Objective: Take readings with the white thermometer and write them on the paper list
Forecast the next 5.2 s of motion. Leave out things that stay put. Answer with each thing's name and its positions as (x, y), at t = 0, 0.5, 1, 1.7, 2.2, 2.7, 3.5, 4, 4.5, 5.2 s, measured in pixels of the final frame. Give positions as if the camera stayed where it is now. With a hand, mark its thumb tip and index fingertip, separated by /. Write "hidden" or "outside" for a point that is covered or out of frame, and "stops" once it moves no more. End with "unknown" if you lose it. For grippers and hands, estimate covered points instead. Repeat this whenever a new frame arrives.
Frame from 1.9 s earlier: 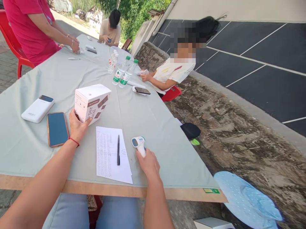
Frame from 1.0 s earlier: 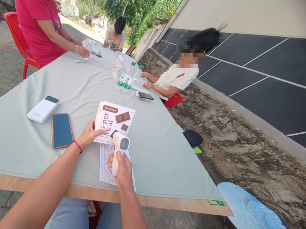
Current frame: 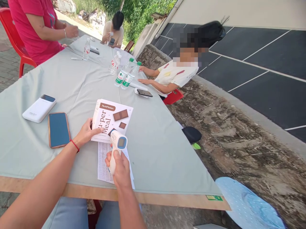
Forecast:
white and brown Super Meal box: (111, 122) (108, 115) (92, 103) (97, 105) stops
white and blue infrared thermometer: (117, 147) (129, 148) (160, 151) (141, 147) stops
black pen: (125, 149) (125, 149) (125, 149) (125, 149) (141, 153) (135, 149) (132, 150) stops
left hand: (104, 129)/(98, 121) (102, 126)/(92, 116) (92, 120)/(75, 103) (102, 130)/(109, 123) (110, 156)/(112, 144) stops
right hand: (116, 149)/(109, 151) (126, 153)/(122, 157) (152, 156)/(148, 158) (124, 145)/(125, 143) (130, 144)/(128, 142) (118, 146)/(117, 148) stops

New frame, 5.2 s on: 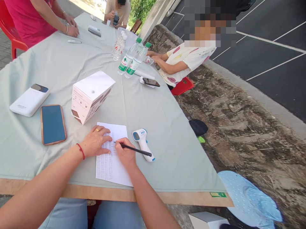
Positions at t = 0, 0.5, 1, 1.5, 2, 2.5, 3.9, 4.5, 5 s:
white and brown Super Meal box: (92, 97) (92, 97) (92, 97) (92, 97) (85, 91) (108, 113) (108, 112) (97, 101) (86, 92)
white and blue infrared thermometer: (143, 144) (143, 144) (143, 144) (145, 141) (135, 133) (140, 132) (117, 137) (145, 140) (149, 128)
black pen: (134, 149) (134, 149) (136, 153) (122, 150) stops
left hand: (109, 152)/(110, 142) (109, 152)/(110, 142) (108, 152)/(109, 142) (97, 120)/(93, 109) (89, 110)/(73, 98) (100, 118)/(93, 110) (102, 120)/(93, 112) (95, 113)/(82, 105) (86, 111)/(70, 98)
right hand: (117, 143)/(116, 145) (118, 143)/(117, 145) (122, 141)/(120, 139) (133, 137)/(133, 129) (132, 138)/(135, 136) (136, 135)/(128, 137) (117, 140)/(108, 137) (137, 143)/(133, 147) (142, 135)/(143, 133)

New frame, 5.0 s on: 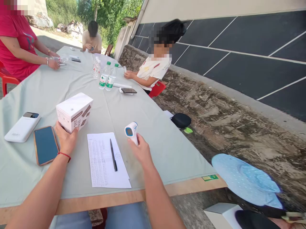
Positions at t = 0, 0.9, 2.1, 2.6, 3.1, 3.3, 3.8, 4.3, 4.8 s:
white and blue infrared thermometer: (132, 133) (128, 143) stops
black pen: (113, 155) (104, 156) (120, 148) (116, 149) (115, 149) (115, 149) (114, 149) stops
left hand: (77, 129)/(61, 120) (101, 157)/(102, 149) (103, 157)/(104, 153) stops
right hand: (129, 140)/(130, 139) (115, 150)/(108, 145) (110, 150)/(110, 152) stops

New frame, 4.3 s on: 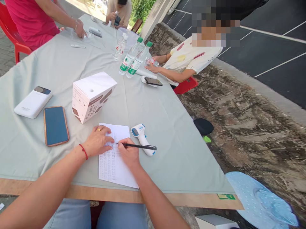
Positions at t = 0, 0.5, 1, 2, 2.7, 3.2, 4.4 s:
white and brown Super Meal box: (93, 97) (93, 97) (93, 97) (91, 94) (109, 112) (110, 114) (113, 112)
white and blue infrared thermometer: (142, 138) (142, 138) (142, 138) (142, 138) (139, 132) (134, 127) (121, 139)
black pen: (137, 146) (137, 147) (138, 146) (150, 163) (155, 174) stops
left hand: (111, 147)/(113, 144) (111, 147)/(113, 144) (111, 148)/(113, 144) (91, 115)/(74, 99) (100, 119)/(92, 112) (102, 120)/(94, 113) (105, 122)/(96, 113)
right hand: (119, 143)/(119, 145) (119, 143)/(119, 145) (120, 143)/(120, 145) (129, 140)/(122, 133) (138, 138)/(143, 135) (128, 133)/(124, 130) (114, 142)/(111, 139)

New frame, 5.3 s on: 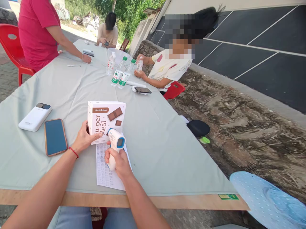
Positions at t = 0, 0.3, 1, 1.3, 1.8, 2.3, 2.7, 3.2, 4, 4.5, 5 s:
white and brown Super Meal box: (106, 122) (100, 116) (78, 106) (80, 109) stops
white and blue infrared thermometer: (115, 145) (123, 143) (146, 144) (140, 135) (137, 144) stops
black pen: (132, 166) (132, 166) (132, 166) (132, 166) (127, 155) (121, 147) (123, 152) (124, 152) (125, 153) (126, 154) (127, 154)
left hand: (103, 134)/(93, 121) (98, 129)/(85, 118) (86, 125)/(69, 112) (99, 134)/(101, 126) (103, 144)/(105, 138) (108, 156)/(108, 144) (108, 158)/(108, 145) (108, 159)/(110, 148) (108, 159)/(110, 151) stops
right hand: (109, 148)/(108, 144) (119, 145)/(117, 140) (136, 147)/(134, 151) (136, 142)/(140, 137) (126, 146)/(128, 144) (129, 148)/(129, 142) (119, 151)/(117, 148) (117, 152)/(117, 153) stops

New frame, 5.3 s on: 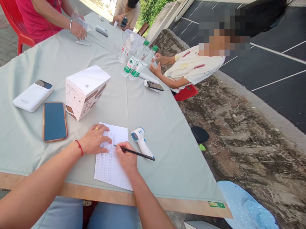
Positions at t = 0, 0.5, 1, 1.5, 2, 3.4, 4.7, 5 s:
white and brown Super Meal box: (87, 92) (87, 92) (87, 92) (87, 92) (87, 92) (118, 118) stops
white and blue infrared thermometer: (141, 142) (141, 142) (141, 142) (141, 142) (141, 142) (137, 141) (122, 146) (126, 145)
black pen: (135, 153) (136, 153) (136, 153) (136, 153) (137, 153) (121, 162) hidden hidden
left hand: (107, 152)/(110, 144) (107, 152)/(110, 144) (107, 152)/(110, 144) (107, 152)/(110, 144) (106, 152)/(110, 144) (108, 125)/(100, 111) (109, 129)/(102, 114) (107, 126)/(99, 113)
right hand: (118, 147)/(117, 149) (118, 146)/(117, 148) (119, 146)/(118, 149) (119, 147)/(118, 149) (120, 146)/(120, 148) (132, 146)/(127, 136) (118, 150)/(112, 146) (123, 149)/(118, 142)

